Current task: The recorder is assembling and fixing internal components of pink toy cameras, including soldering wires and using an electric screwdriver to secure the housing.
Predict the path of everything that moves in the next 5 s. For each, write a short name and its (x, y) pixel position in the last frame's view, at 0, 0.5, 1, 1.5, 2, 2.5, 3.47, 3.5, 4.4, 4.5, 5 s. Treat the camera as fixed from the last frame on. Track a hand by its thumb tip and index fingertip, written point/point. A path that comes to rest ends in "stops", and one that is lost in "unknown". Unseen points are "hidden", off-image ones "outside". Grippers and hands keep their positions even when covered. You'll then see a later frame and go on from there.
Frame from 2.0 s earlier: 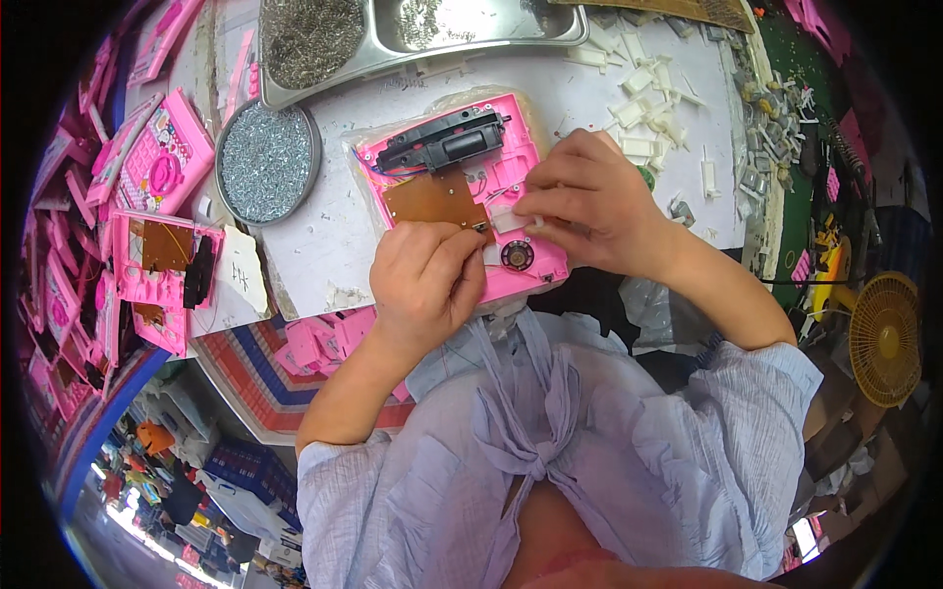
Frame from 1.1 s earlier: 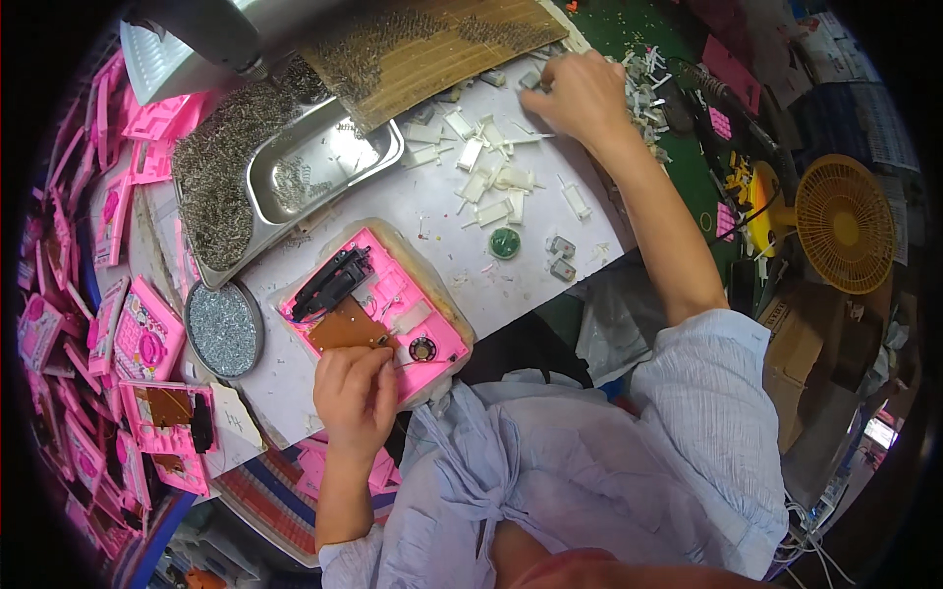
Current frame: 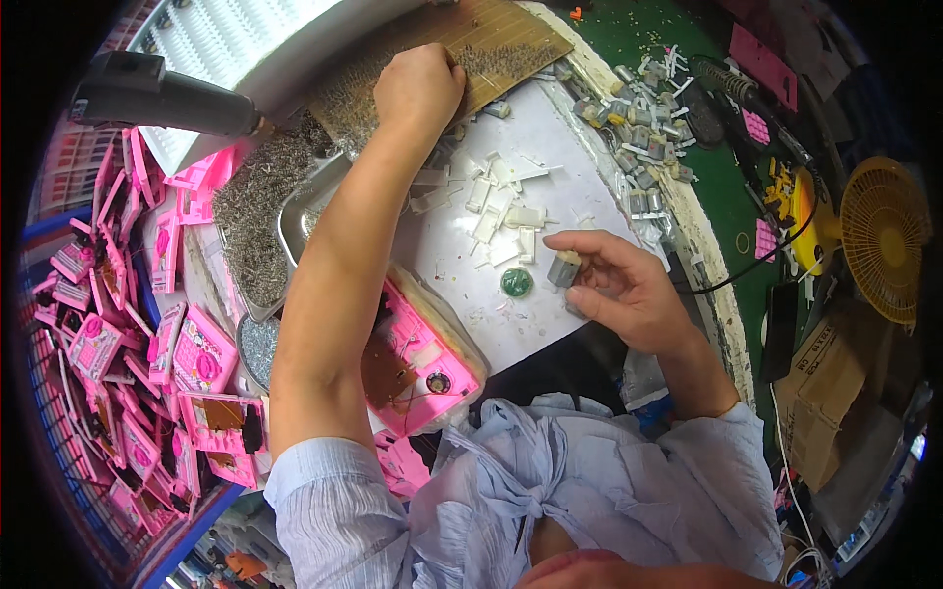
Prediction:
open pink toy housing with circuit board: (411, 361) (411, 361) (411, 361) (411, 361) (411, 361) (411, 361) (396, 322) (396, 322) (404, 350) (408, 348) (394, 361)
small silver motor: (563, 269) (582, 271) (533, 269) (493, 331) (453, 376) (457, 395) (437, 297) (434, 295) (417, 315) (411, 320) hidden
left hand: (456, 71)/(444, 69) (442, 61)/(433, 65) (461, 171)/(454, 151) (458, 401)/(450, 390) (456, 398)/(428, 374) (441, 407)/(424, 405) (425, 334)/(413, 325) (426, 331)/(415, 325) (382, 376)/(369, 370) (386, 377)/(375, 373) (379, 388)/(354, 382)
right hand: (571, 298)/(545, 244) (589, 298)/(569, 246) (552, 276)/(523, 249) (508, 358)/(472, 319) (466, 397)/(434, 359) (468, 410)/(439, 380) (458, 309)/(436, 286) (454, 307)/(432, 284) (438, 313)/(417, 302) (434, 313)/(409, 303) (408, 357)/(385, 348)

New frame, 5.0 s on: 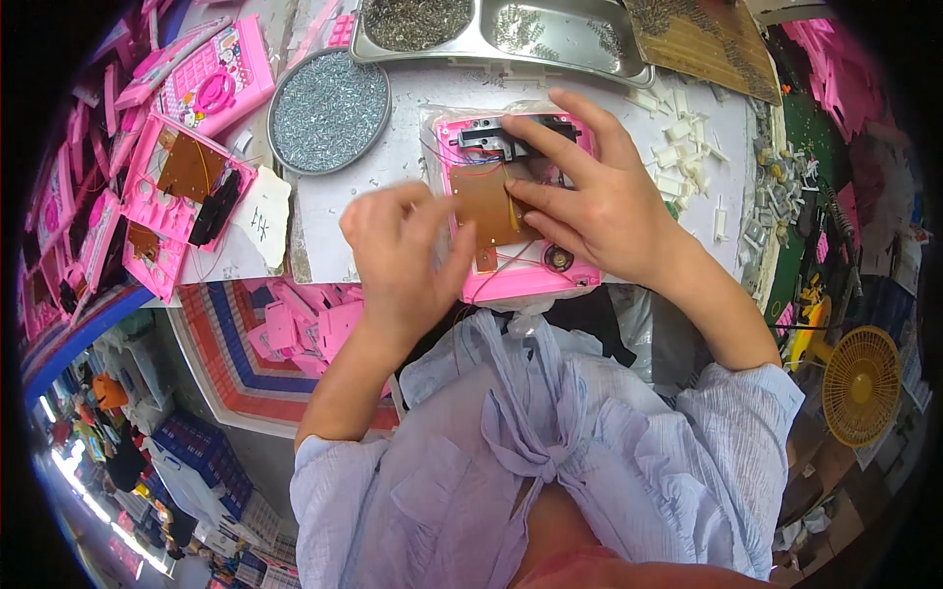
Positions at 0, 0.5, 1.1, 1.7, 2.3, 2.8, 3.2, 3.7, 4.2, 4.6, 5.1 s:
open pink toy housing with circuit board: (508, 206) (512, 206) (516, 230) (526, 212) (512, 223) (504, 225) (529, 201) (525, 205) (521, 205) (536, 206) (533, 212)
left hand: (466, 227)/(457, 200) (472, 215)/(477, 200) (467, 214)/(465, 201) (494, 153)/(483, 145) (459, 241)/(457, 231) (444, 206)/(440, 204) (519, 220)/(531, 186) (512, 177)/(522, 157) (482, 191)/(496, 175) (525, 189)/(541, 159) (535, 184)/(544, 164)
right hand: (539, 212)/(526, 185) (539, 212)/(527, 189) (469, 150)/(468, 137) (551, 145)/(546, 134) (498, 169)/(489, 137) (497, 186)/(480, 167) (552, 183)/(555, 163) (555, 195)/(560, 177) (563, 210)/(561, 193) (563, 182)/(569, 164) (565, 195)/(575, 176)

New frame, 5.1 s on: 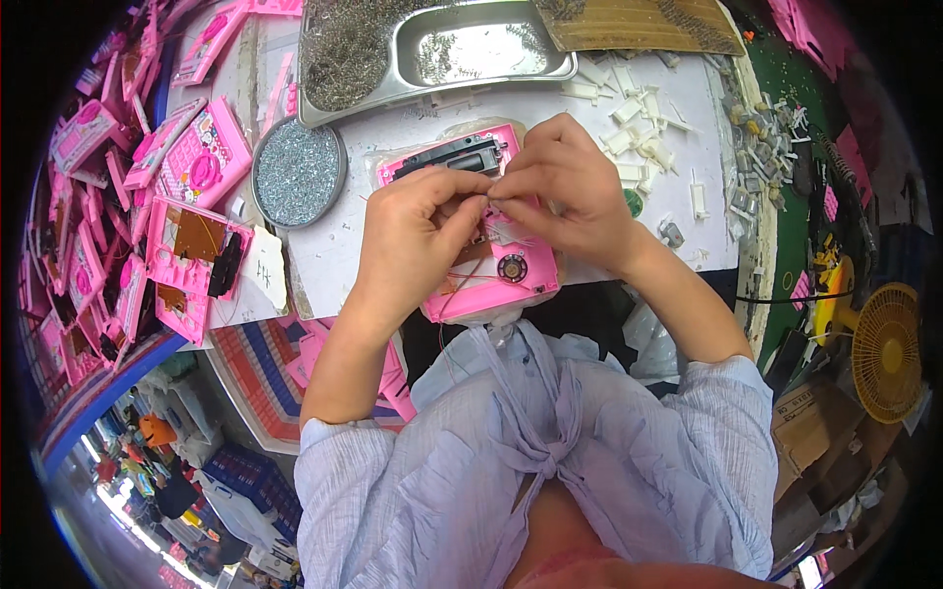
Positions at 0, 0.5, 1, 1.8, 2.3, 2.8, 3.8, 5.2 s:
black soldering iron: hidden (850, 189) (852, 197) (681, 246) (643, 238) (639, 235) (656, 227) (646, 217)
left hand: (476, 203)/(482, 182) (467, 205)/(471, 194) (502, 200)/(498, 191) (502, 210)/(494, 203) (502, 210)/(491, 205) (500, 210)/(493, 204) (500, 212)/(497, 199) (494, 204)/(502, 191)
right hand: (503, 208)/(502, 188) (705, 201)/(718, 179) (863, 209)/(861, 198) (653, 264)/(675, 233) (596, 269)/(612, 238) (592, 264)/(606, 233) (603, 260)/(622, 227) (589, 250)/(602, 219)

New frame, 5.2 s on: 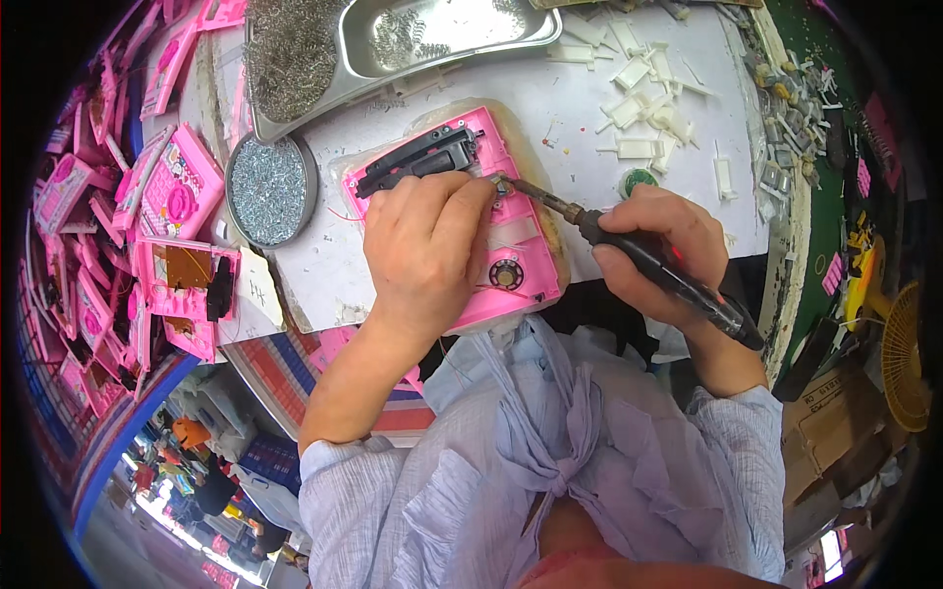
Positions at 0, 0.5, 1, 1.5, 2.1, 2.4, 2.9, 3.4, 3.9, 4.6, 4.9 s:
open pink toy housing with circuit board: (486, 219) (485, 219) (485, 219) (470, 227) (470, 227) (470, 227) (470, 227) (470, 227) (467, 235) (453, 233) (458, 230)
black soldering iron: (651, 262) (647, 266) (661, 265) (668, 260) (655, 230) (538, 166) (465, 175) (529, 160) (489, 192) (624, 227) (598, 256)
left hand: (480, 201)/(485, 188) (481, 204)/(487, 188) (481, 200)/(485, 189) (447, 208)/(419, 168) (395, 210)/(386, 203) (409, 198)/(404, 179) (427, 197)/(427, 183) (411, 201)/(400, 194) (432, 226)/(417, 220) (428, 204)/(416, 202) (429, 205)/(417, 201)
right hand: (593, 252)/(606, 216) (593, 249)/(603, 220) (610, 246)/(623, 217) (619, 246)/(635, 213) (610, 230)/(632, 186) (478, 196)/(456, 105) (431, 184)/(370, 115) (510, 175)/(450, 112) (493, 208)/(426, 194) (580, 236)/(580, 178) (561, 247)/(547, 219)

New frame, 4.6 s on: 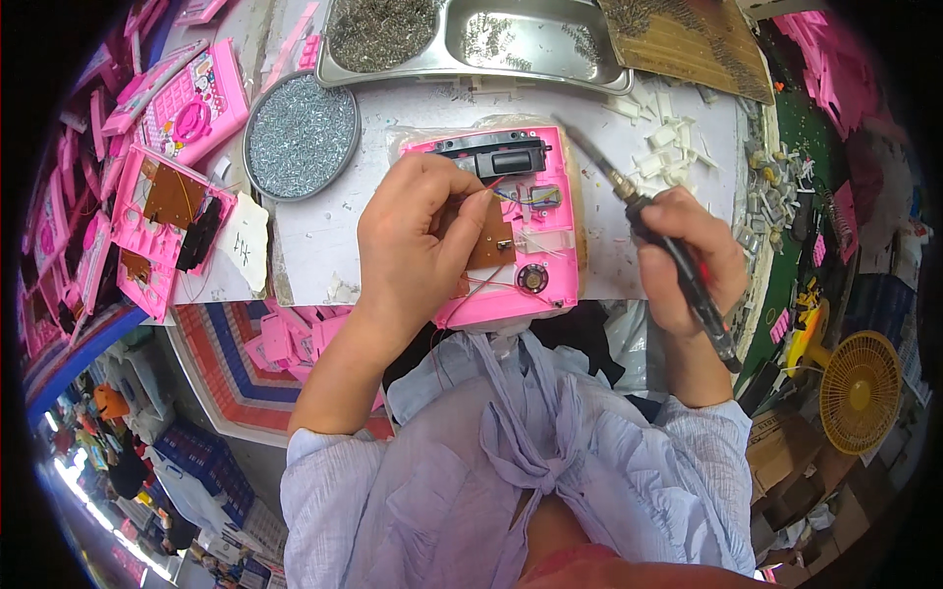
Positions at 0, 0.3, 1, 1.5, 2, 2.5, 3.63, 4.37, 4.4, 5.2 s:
black soldering iron: (667, 250) (639, 270) (616, 275) (620, 280) (615, 273) (612, 267) (648, 278) (596, 221) (594, 218) (669, 314)
left hand: (481, 196)/(471, 190) (477, 198)/(469, 191) (476, 197)/(466, 189) (475, 196)/(466, 192) (482, 193)/(470, 187) (482, 192)/(470, 188) (480, 193)/(468, 186) (527, 237)/(524, 226) (527, 236)/(524, 225) (507, 268)/(513, 254)
right hand: (626, 252)/(646, 206) (602, 259)/(609, 232) (579, 261)/(579, 241) (591, 265)/(579, 250) (587, 259)/(578, 242) (581, 255)/(573, 234) (617, 262)/(619, 241) (556, 240)/(573, 171) (550, 234)/(568, 164) (635, 317)/(630, 294)

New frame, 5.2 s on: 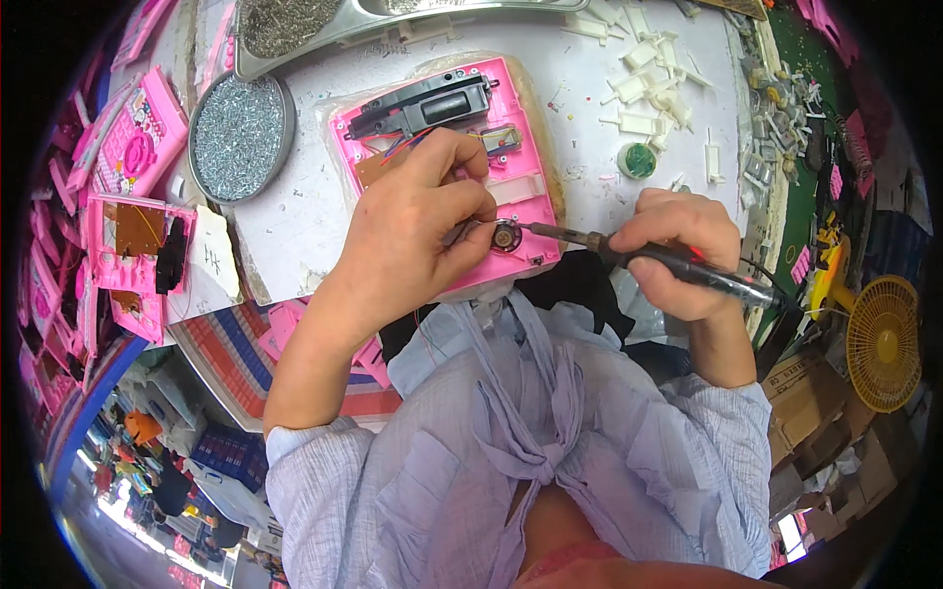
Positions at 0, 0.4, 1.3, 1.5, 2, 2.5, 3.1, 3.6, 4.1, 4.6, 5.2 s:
open pink toy housing with circuit board: (449, 165) (448, 166) (450, 163) (451, 162) (449, 157) (447, 157) (451, 153) (470, 175) (455, 158) (446, 169) (440, 168)
black soldering iron: (670, 262) (646, 257) (679, 259) (681, 262) (667, 255) (659, 254) (751, 278) (870, 273) (864, 197) (862, 161) hidden
left hand: (475, 228)/(478, 212) (474, 226)/(477, 210) (479, 230)/(484, 215) (482, 232)/(491, 216) (477, 229)/(487, 213) (480, 228)/(484, 216) (483, 227)/(494, 213) (471, 250)/(498, 233) (493, 246)/(484, 226) (469, 287)/(468, 252) (472, 285)/(471, 251)
right hand: (631, 268)/(620, 242) (611, 259)/(597, 241) (635, 267)/(626, 243) (632, 270)/(624, 247) (622, 267)/(612, 246) (618, 263)/(609, 243) (728, 273)/(724, 231) (863, 258)/(865, 246) (865, 170)/(862, 174) (528, 244)/(530, 226) (491, 235)/(504, 225)

